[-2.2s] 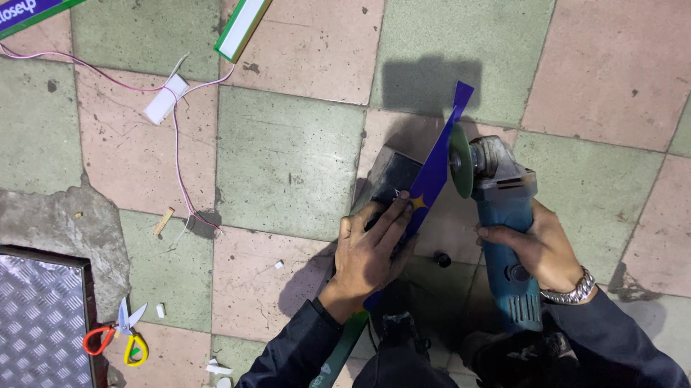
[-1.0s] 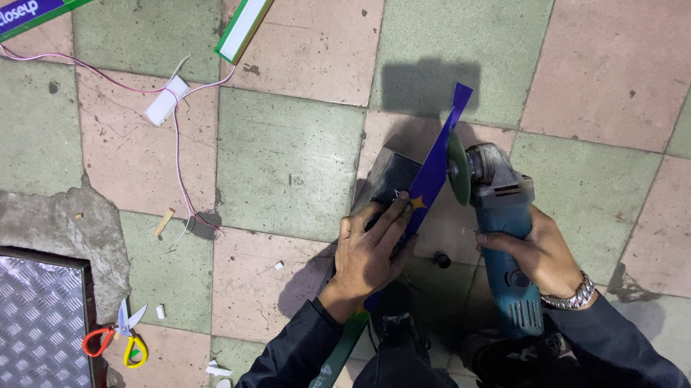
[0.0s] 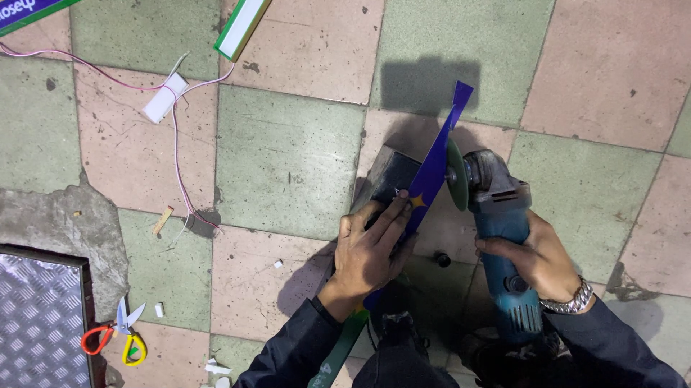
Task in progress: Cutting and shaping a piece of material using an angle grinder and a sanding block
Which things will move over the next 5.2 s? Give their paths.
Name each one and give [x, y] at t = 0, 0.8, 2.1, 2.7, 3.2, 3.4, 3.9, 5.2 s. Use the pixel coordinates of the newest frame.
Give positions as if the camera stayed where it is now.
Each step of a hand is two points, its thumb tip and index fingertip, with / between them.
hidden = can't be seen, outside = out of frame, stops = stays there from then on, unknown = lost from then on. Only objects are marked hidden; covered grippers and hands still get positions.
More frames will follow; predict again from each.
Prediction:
blue angle grinder with green disc: [502, 232] [503, 237] [502, 244] [501, 247] [500, 250] [501, 252] [501, 254] [509, 217]
right hand: [479, 246]/[492, 231] [480, 251]/[492, 241] [479, 257]/[487, 237] [480, 261]/[488, 235] [479, 265]/[488, 243] [479, 266]/[490, 239] [479, 268]/[490, 239] [485, 229]/[494, 210]

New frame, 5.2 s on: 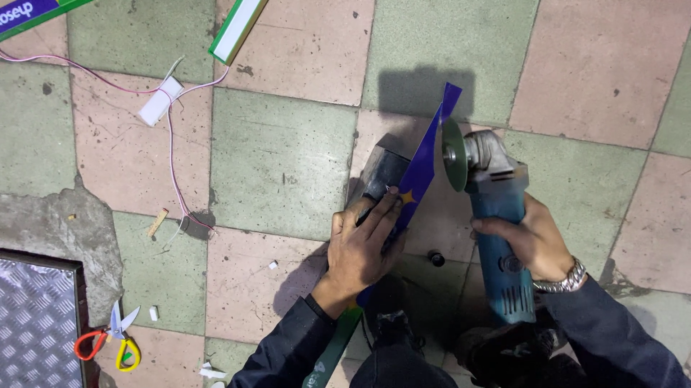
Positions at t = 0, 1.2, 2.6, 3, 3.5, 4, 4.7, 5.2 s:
right hand: [475, 225]/[484, 206] [470, 231]/[480, 211] [472, 222]/[481, 207] [471, 222]/[477, 200] [469, 220]/[478, 195] [470, 232]/[482, 214] [454, 229]/[472, 207] [459, 233]/[477, 209]

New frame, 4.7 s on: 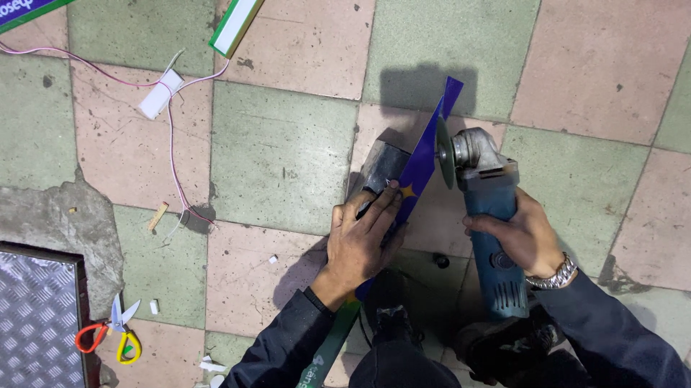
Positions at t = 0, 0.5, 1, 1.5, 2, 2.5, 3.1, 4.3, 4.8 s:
blue angle grinder with green disc: [490, 207] [492, 209] [493, 204] [496, 215] stops
right hand: [454, 224]/[472, 201] [459, 228]/[477, 204] [455, 221]/[473, 200] [473, 230]/[481, 205] [475, 235]/[480, 212] [474, 240]/[484, 216] [475, 236]/[480, 212] stops

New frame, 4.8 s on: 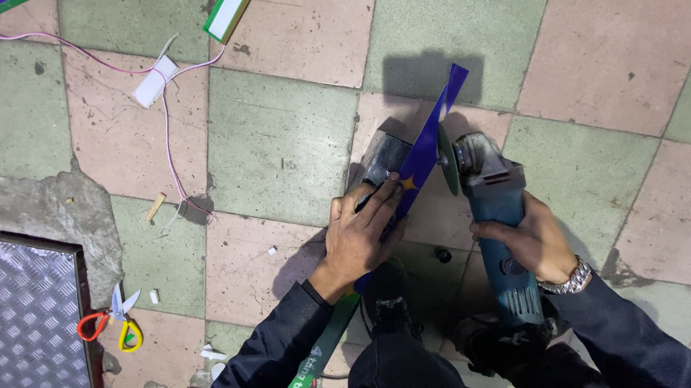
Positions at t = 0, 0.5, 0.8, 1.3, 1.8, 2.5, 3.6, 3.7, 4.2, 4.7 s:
blue angle grinder with green disc: [498, 212] [504, 213] [504, 186] [499, 197] [497, 200] [499, 232] [494, 229] [497, 236] [494, 238] [495, 247]
right hand: [474, 230]/[485, 200] [479, 231]/[493, 215] [478, 200]/[487, 185] [475, 214]/[486, 198] [474, 216]/[484, 193] [477, 250]/[486, 224] [465, 240]/[484, 215] [470, 250]/[491, 222] [462, 248]/[492, 224] [461, 255]/[487, 228]

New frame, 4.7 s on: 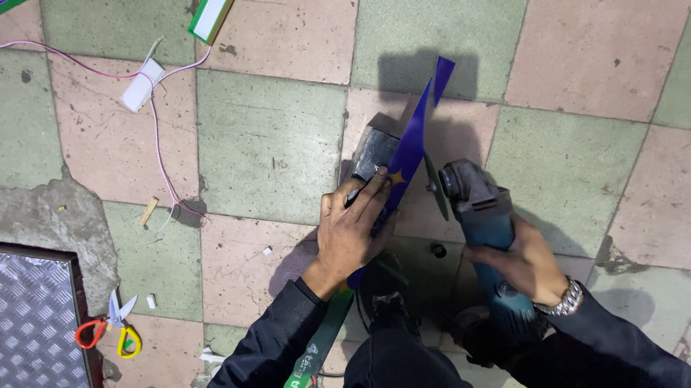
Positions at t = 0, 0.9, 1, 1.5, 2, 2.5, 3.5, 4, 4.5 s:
blue angle grinder with green disc: [487, 237] [486, 184] [489, 191] [487, 185] [491, 206] [491, 206] [482, 235] [479, 243] [556, 217]
purple and green Closeup strip: [394, 195] [396, 195] [395, 196] [396, 194] [395, 195] [395, 194] [395, 194] [394, 193] [319, 351]
left hand: [393, 211]/[391, 184] [393, 211]/[391, 185] [394, 212]/[391, 185] [393, 212]/[391, 185] [393, 213]/[393, 185] [392, 212]/[393, 186] [395, 212]/[392, 186] [394, 211]/[392, 186] [449, 295]/[438, 243]
right hand: [454, 247]/[479, 219] [440, 203]/[461, 179] [448, 213]/[465, 186] [444, 199]/[467, 172] [458, 220]/[480, 190] [459, 220]/[475, 191] [451, 243]/[477, 218] [446, 252]/[473, 231] [544, 214]/[522, 211]

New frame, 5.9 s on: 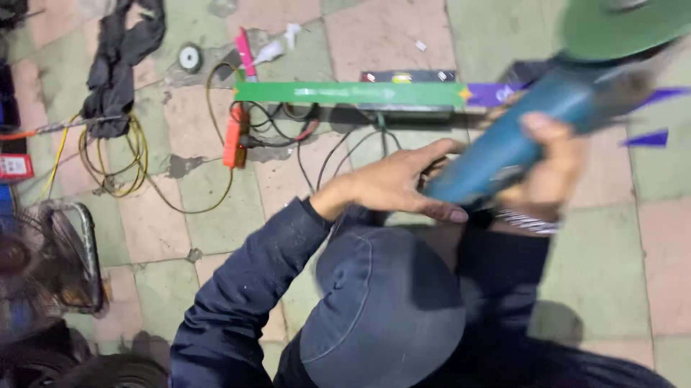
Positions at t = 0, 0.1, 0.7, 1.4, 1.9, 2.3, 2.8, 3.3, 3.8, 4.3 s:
blue angle grinder with green disc: [556, 108] [436, 107] [301, 189] [308, 167] stops
purple and green Closeup strip: [459, 95] [459, 95] [459, 95] [459, 95] [459, 95] [457, 100] [456, 104] [440, 126] [435, 155] [439, 162]
brown sanding block: hidden [227, 67] [227, 67] [227, 61] [197, 4] [624, 42] outside outside [640, 105] [608, 8]
long black battery: [529, 73] [529, 73] [529, 73] [529, 73] [529, 73] [529, 73] [529, 73] [529, 73] [529, 73] [551, 73]
black battery with yellow label: [408, 95] [408, 95] [408, 95] [408, 95] [408, 95] [408, 95] [408, 95] [444, 96] [414, 127] [413, 166]
left hand: [463, 220]/[472, 152] [399, 214]/[389, 153] [299, 229]/[284, 204] [222, 65]/[217, 59] outside/[195, 5] unknown
right hand: [523, 115]/[529, 98] [396, 132]/[407, 108] [289, 195]/[305, 189] [301, 204]/[320, 199] [463, 240]/[462, 208] [510, 49]/[607, 10] outside [665, 152]/[661, 157] [611, 114]/[616, 107] outside/[586, 6]

